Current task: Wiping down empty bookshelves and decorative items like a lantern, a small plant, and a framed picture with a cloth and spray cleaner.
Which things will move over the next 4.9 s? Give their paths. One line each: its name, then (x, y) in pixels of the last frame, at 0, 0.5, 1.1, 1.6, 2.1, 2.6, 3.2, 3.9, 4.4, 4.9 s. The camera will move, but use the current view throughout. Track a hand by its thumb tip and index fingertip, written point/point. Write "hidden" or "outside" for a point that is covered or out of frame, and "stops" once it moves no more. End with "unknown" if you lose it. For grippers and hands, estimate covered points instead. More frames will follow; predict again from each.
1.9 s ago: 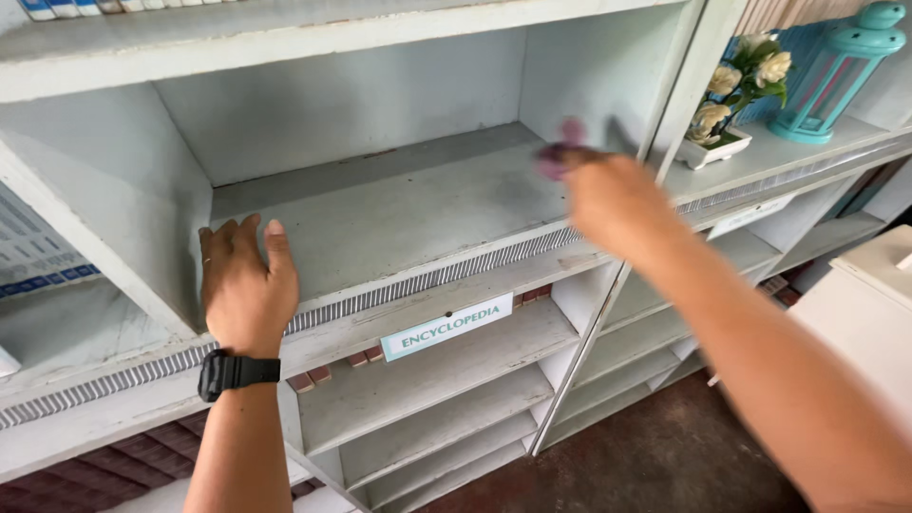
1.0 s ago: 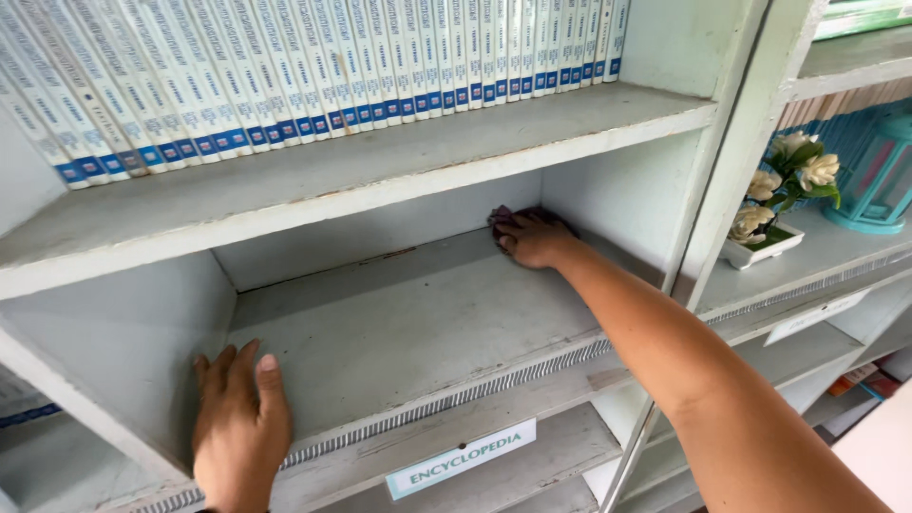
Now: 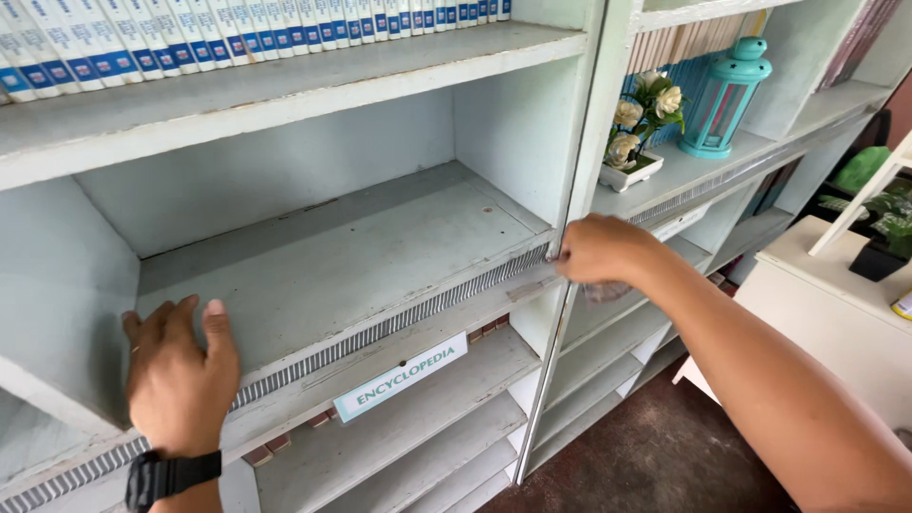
purple and gray patterned cloth: (598, 285) (440, 228) (213, 376) (496, 208) (279, 291) (190, 367) (184, 268) (431, 173) (482, 187) (534, 307)
left hand: (215, 319)/(196, 310) (263, 440)/(229, 390) (309, 491)/(312, 466) (259, 410)/(238, 350) (217, 409)/(181, 351) (130, 417)/(124, 375) (194, 315)/(165, 288) (205, 312)/(191, 307) (207, 304)/(204, 304) (230, 317)/(211, 307)
right hand: (561, 273)/(579, 283) (425, 253)/(439, 237) (216, 406)/(152, 410) (506, 205)/(488, 191) (232, 329)/(242, 310) (244, 349)/(198, 359) (169, 340)/(145, 304) (416, 192)/(421, 178) (479, 206)/(473, 201) (548, 305)/(521, 300)

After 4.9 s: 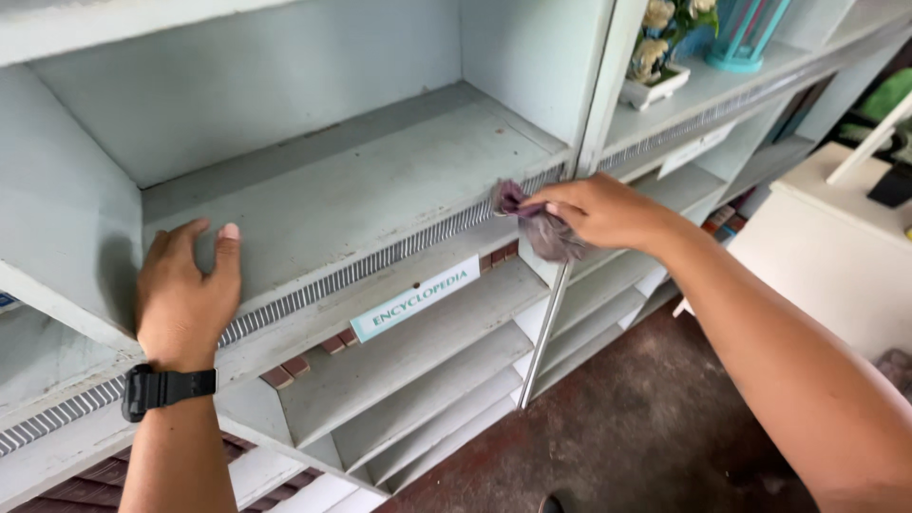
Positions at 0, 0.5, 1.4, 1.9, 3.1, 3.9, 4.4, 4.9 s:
purple and gray patterned cloth: (539, 224) (550, 397) (667, 409) (711, 415) (813, 283) (800, 291) (772, 313) (671, 397)
spray can with navy cap: hidden outside outside outside outside outside (818, 268) (734, 354)
left hand: (228, 239)/(208, 231) (495, 424)/(499, 422) (566, 472)/(560, 464) (707, 434)/(708, 384) (814, 298)/(809, 276) (820, 295)/(794, 290) (756, 312)/(763, 290) (675, 388)/(668, 392)
right hand: (554, 220)/(526, 218) (565, 402)/(554, 395) (691, 412)/(673, 403) (718, 417)/(707, 422) (822, 287)/(839, 293) outside (860, 245)/(910, 216) (755, 336)/(738, 282)

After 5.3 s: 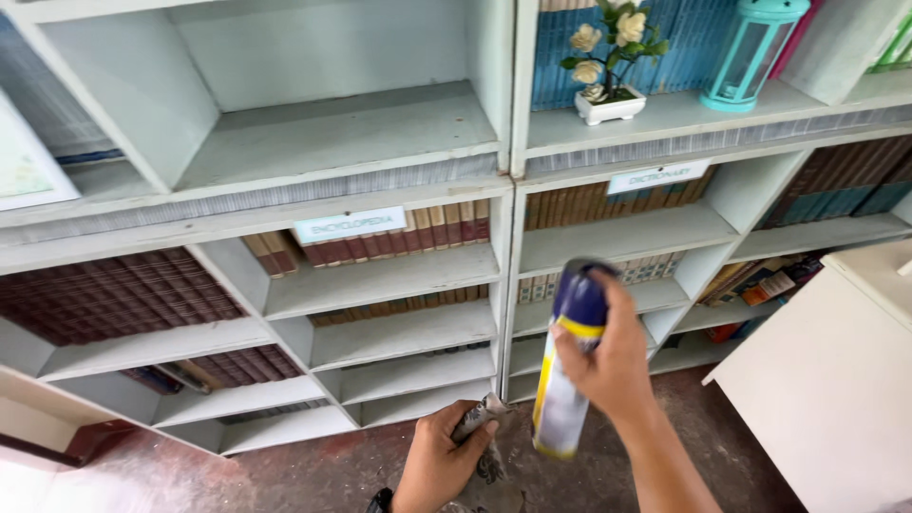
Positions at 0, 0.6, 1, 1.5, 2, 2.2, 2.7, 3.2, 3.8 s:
purple and gray patterned cloth: (484, 435) (317, 444) (299, 439) (309, 435) (290, 451) (285, 436) (274, 426) (292, 439) (343, 402)
spray can with navy cap: (570, 359) (487, 306) (453, 311) (370, 262) (357, 285) (374, 288) (320, 271) (496, 200) (507, 202)
left hand: (491, 431)/(489, 429) (320, 440)/(327, 436) (301, 430)/(298, 439) (315, 413)/(306, 422) (297, 423)/(302, 418) (291, 410)/(289, 410) (275, 402)/(273, 405) (296, 413)/(288, 425) (346, 380)/(350, 372)
right hand: (558, 338)/(590, 287) (465, 288)/(513, 268) (418, 296)/(459, 277) (322, 248)/(358, 216) (287, 277)/(307, 218) (320, 265)/(350, 222) (260, 248)/(289, 199) (479, 161)/(512, 120) (477, 169)/(510, 123)

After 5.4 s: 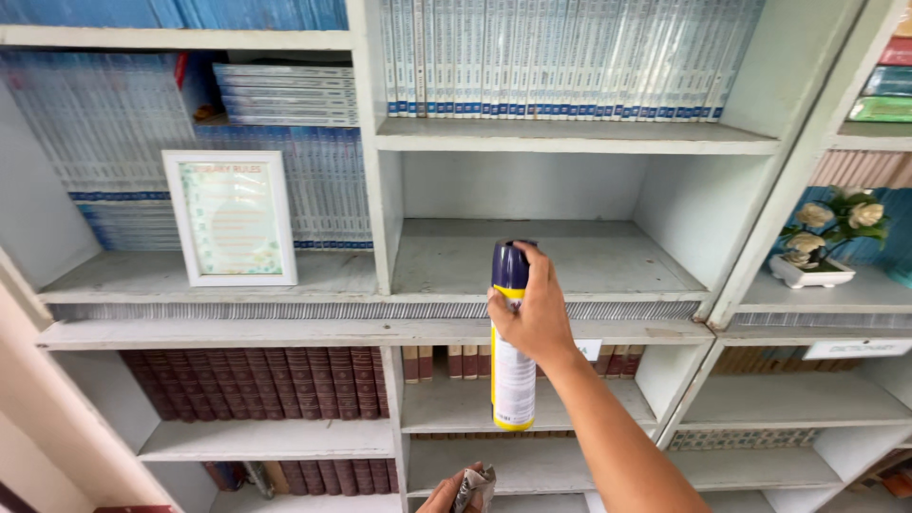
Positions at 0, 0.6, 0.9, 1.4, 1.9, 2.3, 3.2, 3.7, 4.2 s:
purple and gray patterned cloth: (476, 489) (477, 499) (471, 502) (498, 512) outside outside outside outside outside
spray can with navy cap: (513, 336) (511, 318) (535, 325) (652, 319) (613, 322) (601, 318) (527, 394) (523, 428) (711, 411)
left hand: (476, 500)/(481, 473) (484, 506)/(487, 481) (481, 503)/(482, 479) outside/(508, 490) outside/(499, 500) outside/(483, 511) outside/(489, 510) outside outside
right hand: (490, 305)/(514, 258) (493, 280)/(515, 240) (519, 283)/(541, 246) (634, 282)/(673, 241) (607, 288)/(637, 247) (593, 284)/(620, 251) (500, 369)/(516, 314) (503, 413)/(524, 357) (718, 378)/(782, 352)

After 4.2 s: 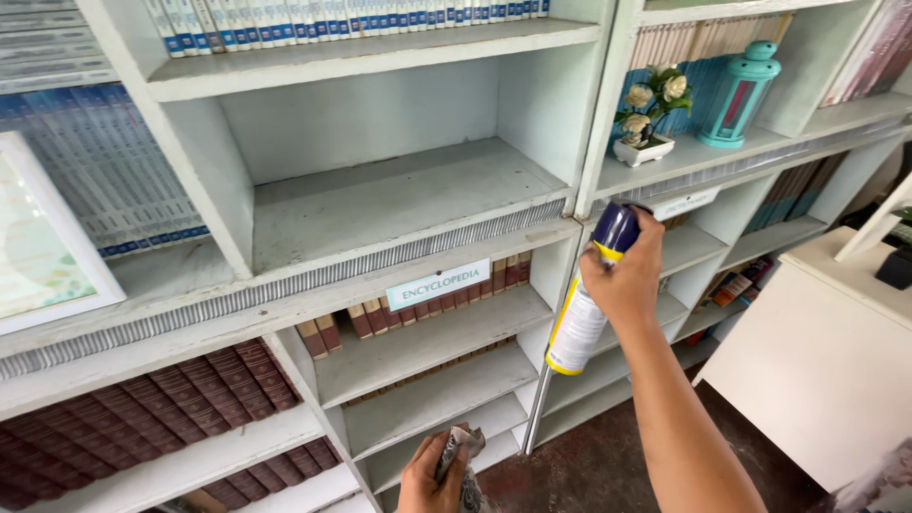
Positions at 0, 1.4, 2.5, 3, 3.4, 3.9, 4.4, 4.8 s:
purple and gray patterned cloth: (462, 463) outside (826, 416) (810, 404) (796, 395) (779, 383) (655, 422) (596, 417)
spray can with navy cap: (590, 291) (658, 478) outside outside outside outside hidden hidden
left hand: (465, 456)/(467, 437) outside (832, 422)/(836, 415) unknown
right hand: (584, 262)/(626, 225) (688, 467)/(765, 427) outside outside outside (796, 386)/(775, 379) (670, 389)/(666, 400) (602, 407)/(592, 396)

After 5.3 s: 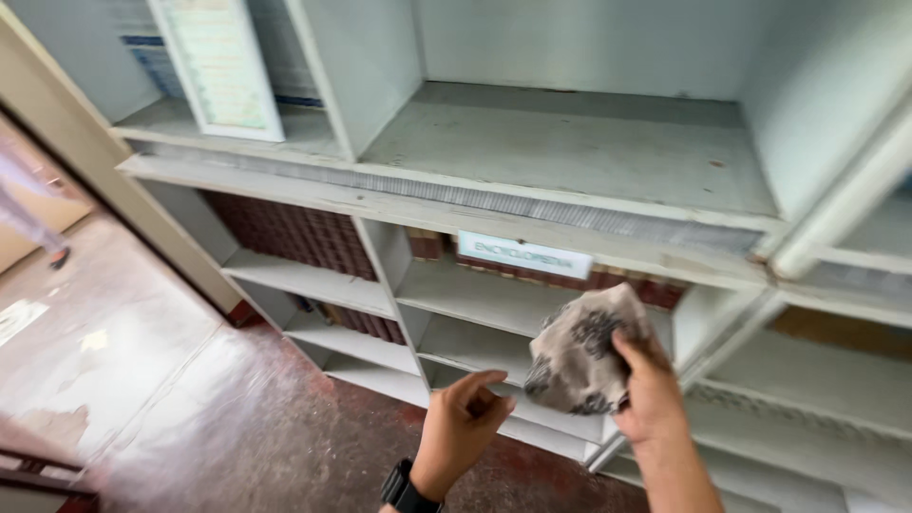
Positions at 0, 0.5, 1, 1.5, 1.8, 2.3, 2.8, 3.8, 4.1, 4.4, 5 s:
purple and gray patterned cloth: (587, 352) (626, 213) (495, 166) (533, 160) (518, 158) (478, 113) (471, 105) (676, 109) (664, 155) (511, 177) (468, 121)
left hand: (510, 405)/(511, 390) (430, 225)/(432, 203) (339, 89)/(313, 52) (332, 83)/(318, 51) (341, 88)/(329, 56) (344, 101)/(340, 72) (347, 108)/(342, 89) (335, 96)/(343, 105) (337, 94)/(334, 82) (348, 98)/(344, 80) (368, 96)/(361, 77)
right hand: (616, 343)/(632, 311) (626, 228)/(678, 195) (503, 154)/(509, 143) (476, 178)/(477, 159) (460, 174)/(466, 165) (416, 134)/(422, 130) (432, 127)/(433, 113) (615, 118)/(620, 111) (617, 171)/(610, 169) (488, 193)/(472, 191) (411, 111)/(424, 111)

